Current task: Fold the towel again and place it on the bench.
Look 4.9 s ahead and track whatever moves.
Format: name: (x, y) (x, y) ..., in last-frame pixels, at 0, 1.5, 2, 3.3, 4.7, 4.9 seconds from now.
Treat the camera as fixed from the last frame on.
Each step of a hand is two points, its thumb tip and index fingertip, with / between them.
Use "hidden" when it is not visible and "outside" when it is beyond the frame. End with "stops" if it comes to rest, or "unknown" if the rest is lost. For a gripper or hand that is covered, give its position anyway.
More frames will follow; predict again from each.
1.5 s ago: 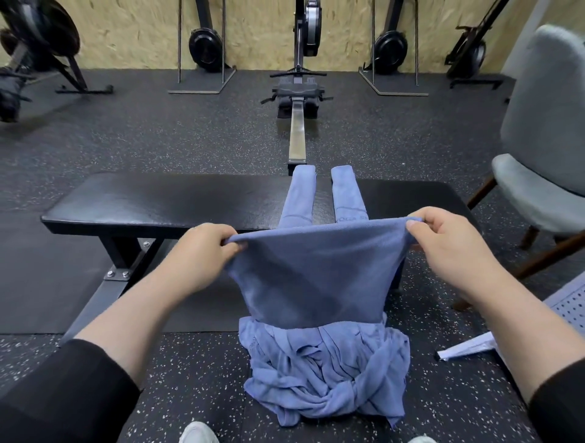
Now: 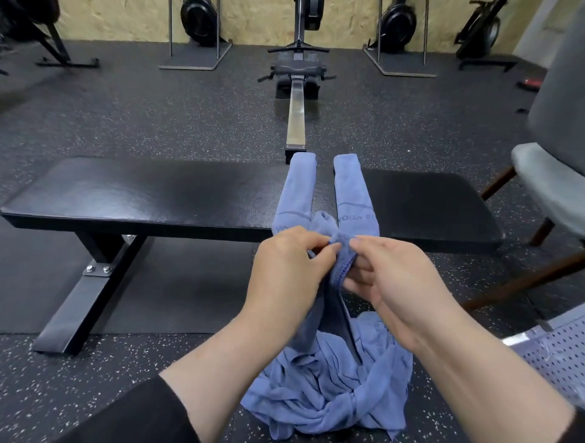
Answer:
blue microfiber towel: (327, 279) (320, 279) (321, 284) (337, 270) (310, 183) (334, 191)
left hand: (335, 242)/(336, 252) (286, 248)/(269, 258) (291, 241)/(291, 213) (320, 233)/(306, 194) (308, 86)/(303, 99) (335, 107)/(328, 117)
right hand: (350, 245)/(330, 253) (373, 242)/(359, 237) (370, 233)/(361, 231) (350, 225)/(341, 209) (345, 238)/(337, 241) (366, 233)/(358, 234)

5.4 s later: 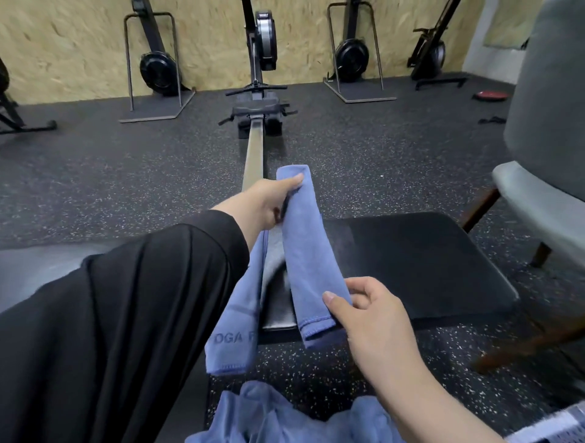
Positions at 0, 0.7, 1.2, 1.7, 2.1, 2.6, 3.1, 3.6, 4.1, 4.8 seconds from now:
left hand: (307, 175)/(298, 193) (320, 312)/(309, 297) outside outside outside outside outside outside outside outside
right hand: (330, 292)/(335, 289) (346, 317)/(336, 305) outside outside outside (362, 433)/outside outside/(312, 407) (340, 438)/(315, 413) outside outside

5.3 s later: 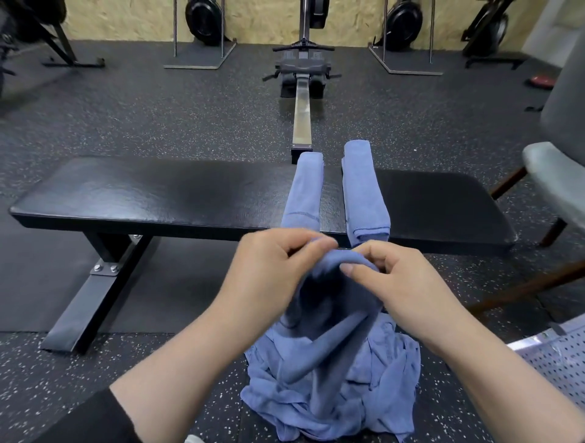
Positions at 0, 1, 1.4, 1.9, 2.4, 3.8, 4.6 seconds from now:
blue microfiber towel: (331, 320) (329, 309) (337, 333) (330, 287) (328, 332) (317, 290) (325, 325)
left hand: (326, 242)/(334, 254) (303, 230)/(307, 228) (339, 258)/(322, 271) (289, 222)/(287, 227) (328, 243)/(308, 265) (275, 241)/(252, 257) (350, 261)/(357, 260)
right hand: (343, 265)/(341, 273) (352, 260)/(346, 269) (342, 265)/(340, 272) (352, 261)/(353, 277) (344, 265)/(347, 272) (366, 243)/(358, 267) (354, 258)/(330, 258)

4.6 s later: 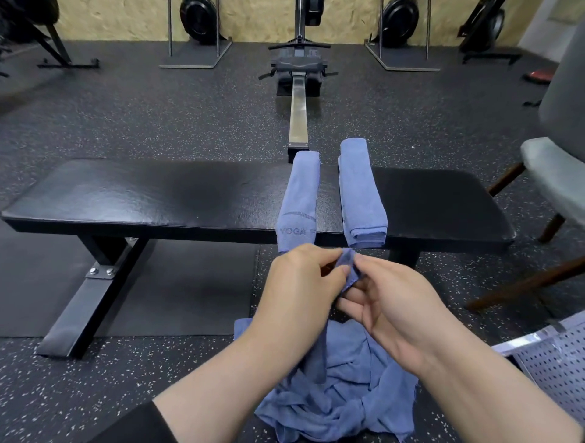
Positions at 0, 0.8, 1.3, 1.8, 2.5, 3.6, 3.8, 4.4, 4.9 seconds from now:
blue microfiber towel: (320, 329) (334, 325) (344, 305) (336, 313) (336, 303) (348, 359) (364, 324) (339, 299) (329, 301)
left hand: (345, 262)/(353, 262) (331, 256)/(358, 258) (275, 296)/(279, 300) (209, 259)/(234, 265) (226, 243)/(199, 278) (370, 279)/(343, 279) (322, 318)/(296, 320) (220, 246)/(212, 268) (241, 221)/(235, 246)
right hand: (349, 259)/(325, 260) (361, 269)/(338, 279) (420, 239)/(393, 247) (459, 252)/(439, 258) (467, 261)/(448, 267) (361, 249)/(350, 264) (412, 229)/(405, 248) (489, 243)/(482, 271) (439, 248)/(420, 260)

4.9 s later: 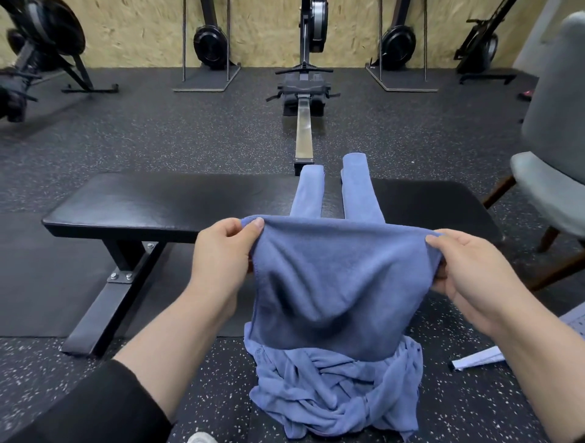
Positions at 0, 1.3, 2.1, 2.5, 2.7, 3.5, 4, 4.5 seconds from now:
blue microfiber towel: (334, 285) (354, 285) (335, 259) (333, 296) (326, 283) (321, 278) (331, 266) (316, 262)
left hand: (262, 218)/(255, 239) (330, 255)/(338, 240) (306, 236)/(283, 233) (300, 241)/(294, 249) (304, 240)/(285, 253) (318, 227)/(324, 215) (325, 236)/(319, 200) (312, 191)/(312, 193)
right hand: (426, 241)/(410, 250) (370, 250)/(355, 258) (384, 228)/(370, 226) (375, 244)/(370, 247) (359, 246)/(364, 228) (337, 245)/(335, 246) (345, 237)/(332, 223) (312, 275)/(310, 266)

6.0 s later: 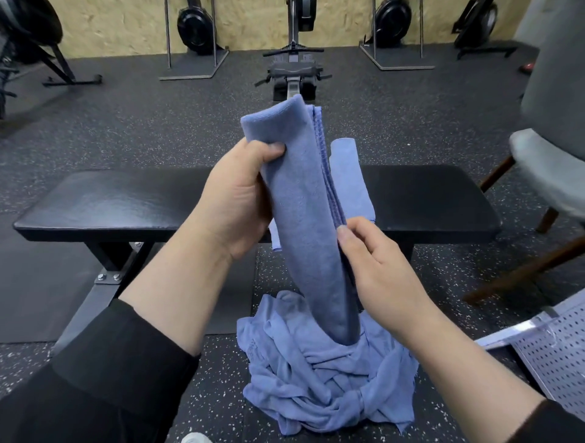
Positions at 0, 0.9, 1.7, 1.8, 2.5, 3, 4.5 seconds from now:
blue microfiber towel: (306, 219) (313, 209) (349, 170) (348, 180) stops
left hand: (285, 153)/(303, 145) (288, 119)/(291, 121) (353, 118)/(332, 127) (343, 149)/(335, 141) (343, 168)/(339, 158) (360, 188)/(357, 175) (320, 329)/(312, 324)
right hand: (335, 225)/(334, 252) (340, 236)/(331, 243) (357, 196)/(367, 185) (357, 204)/(367, 195) (358, 212)/(352, 203) (372, 202)/(363, 202) (355, 369)/(351, 352)

